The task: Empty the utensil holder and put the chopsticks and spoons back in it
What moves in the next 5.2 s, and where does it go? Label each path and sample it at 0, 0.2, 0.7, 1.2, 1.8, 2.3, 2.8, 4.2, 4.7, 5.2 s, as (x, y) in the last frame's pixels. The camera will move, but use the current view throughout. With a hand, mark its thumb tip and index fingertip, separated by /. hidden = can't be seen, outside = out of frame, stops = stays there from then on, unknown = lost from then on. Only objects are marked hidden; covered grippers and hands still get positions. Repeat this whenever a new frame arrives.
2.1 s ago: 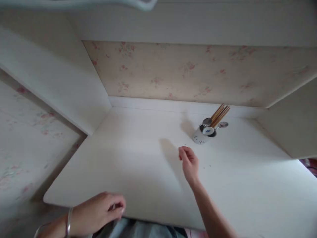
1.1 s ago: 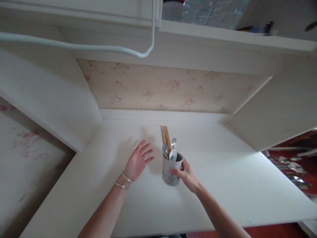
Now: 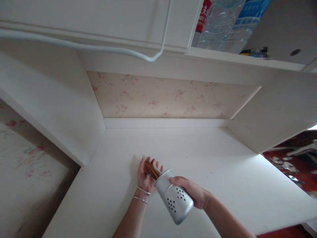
perforated metal utensil holder: (175, 198) (178, 196) (171, 207) (168, 214) (174, 220) (182, 227) (182, 215) (181, 210) (178, 190) (155, 132)
bunch of chopsticks and spoons: (154, 171) (155, 170) (153, 171) (155, 173) (159, 172) (134, 158) (124, 148) (127, 146) stops
left hand: (146, 159)/(150, 158) (147, 158)/(151, 157) (151, 159)/(154, 161) (152, 160)/(156, 159) (163, 169)/(160, 162) (139, 145)/(138, 147) (129, 136)/(124, 139) (124, 134)/(119, 135) (121, 148)/(119, 149) (134, 176)/(125, 187)
right hand: (170, 179)/(165, 187) (176, 174)/(165, 182) (172, 183)/(161, 192) (170, 191)/(159, 200) (176, 199)/(163, 205) (184, 215)/(172, 208) (186, 210)/(175, 199) (189, 204)/(177, 196) (184, 191)/(177, 177) (151, 135)/(156, 129)

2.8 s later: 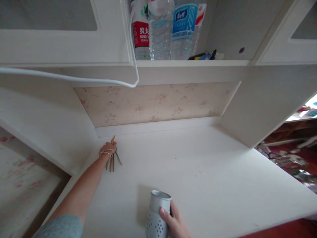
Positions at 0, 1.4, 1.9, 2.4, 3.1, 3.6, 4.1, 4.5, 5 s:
perforated metal utensil holder: (158, 216) (159, 211) (155, 191) (141, 137) (138, 135) stops
left hand: (117, 143)/(113, 146) (113, 141)/(110, 143) (108, 155)/(107, 157) (116, 181)/(108, 193) (112, 181)/(106, 193) (131, 179)/(125, 190) (149, 174)/(143, 185) (144, 176)/(137, 186) (143, 177)/(135, 186)
right hand: (161, 210)/(156, 201) (164, 204)/(158, 198) (158, 191)/(157, 178) (137, 140)/(142, 133) (140, 146)/(147, 136) (141, 195)/(140, 196) outside/(119, 222) (152, 184)/(152, 191) (149, 190)/(150, 197)

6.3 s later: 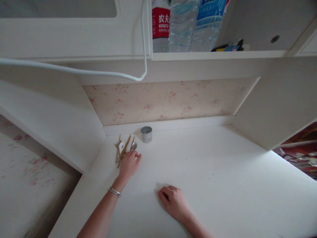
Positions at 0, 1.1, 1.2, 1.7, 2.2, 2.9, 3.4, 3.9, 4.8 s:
perforated metal utensil holder: (147, 134) (147, 134) (147, 134) (147, 134) (146, 134) (158, 155) (169, 174) stops
bunch of chopsticks and spoons: (125, 149) (126, 185) (126, 187) (127, 191) stops
wooden chopstick: hidden hidden hidden hidden hidden hidden hidden (124, 178) (116, 189)
white ceramic spoon: (122, 147) hidden hidden hidden hidden hidden (125, 184) (123, 189) (123, 189)
left hand: (140, 155)/(139, 159) (136, 176)/(134, 168) (137, 178)/(135, 170) (140, 185)/(139, 175) (136, 186)/(135, 173) (133, 183)/(137, 175) (120, 178)/(123, 174) (120, 176)/(121, 174) (124, 168)/(124, 171)
right hand: (160, 191)/(161, 198) (160, 191)/(161, 199) (160, 191)/(161, 199) (155, 181)/(152, 179) (145, 142)/(147, 135) (162, 161)/(161, 159) (175, 185)/(172, 183) (178, 183)/(179, 173) (181, 182)/(181, 177)

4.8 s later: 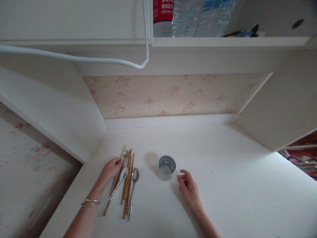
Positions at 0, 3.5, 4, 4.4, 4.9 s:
perforated metal utensil holder: (166, 167) hidden hidden hidden (167, 174)
wooden chopstick: hidden hidden (134, 155) (151, 144) (174, 154)
wooden chopstick: (115, 180) (112, 187) stops

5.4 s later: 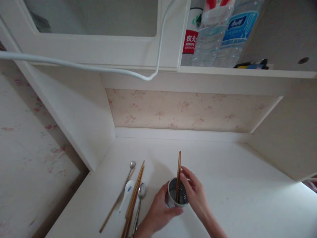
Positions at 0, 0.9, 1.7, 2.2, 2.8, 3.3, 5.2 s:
wooden chopstick: (117, 201) (117, 201) (122, 198) (121, 193) (116, 189) (118, 188) (175, 177)
left hand: (184, 213)/(177, 182) (185, 214)/(178, 183) (121, 198)/(125, 195) (122, 196)/(124, 194) (115, 192)/(119, 187) (119, 187)/(120, 192) (180, 202)/(169, 178)
right hand: (183, 175)/(181, 168) (190, 194)/(181, 186) (176, 205)/(180, 184) stops

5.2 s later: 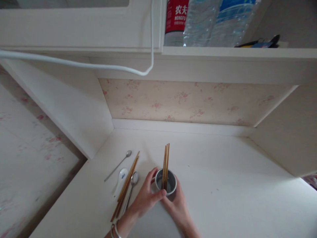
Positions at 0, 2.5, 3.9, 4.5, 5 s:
perforated metal utensil holder: (165, 183) (155, 183) (163, 185) stops
wooden chopstick: (127, 181) (138, 156) (161, 170) stops
left hand: (165, 192)/(159, 169) (162, 190)/(164, 174) (159, 197)/(164, 171) stops
right hand: (161, 193)/(169, 174) (144, 155)/(154, 147) (162, 169)/(159, 170) (161, 167)/(160, 172) (170, 171)/(168, 162)

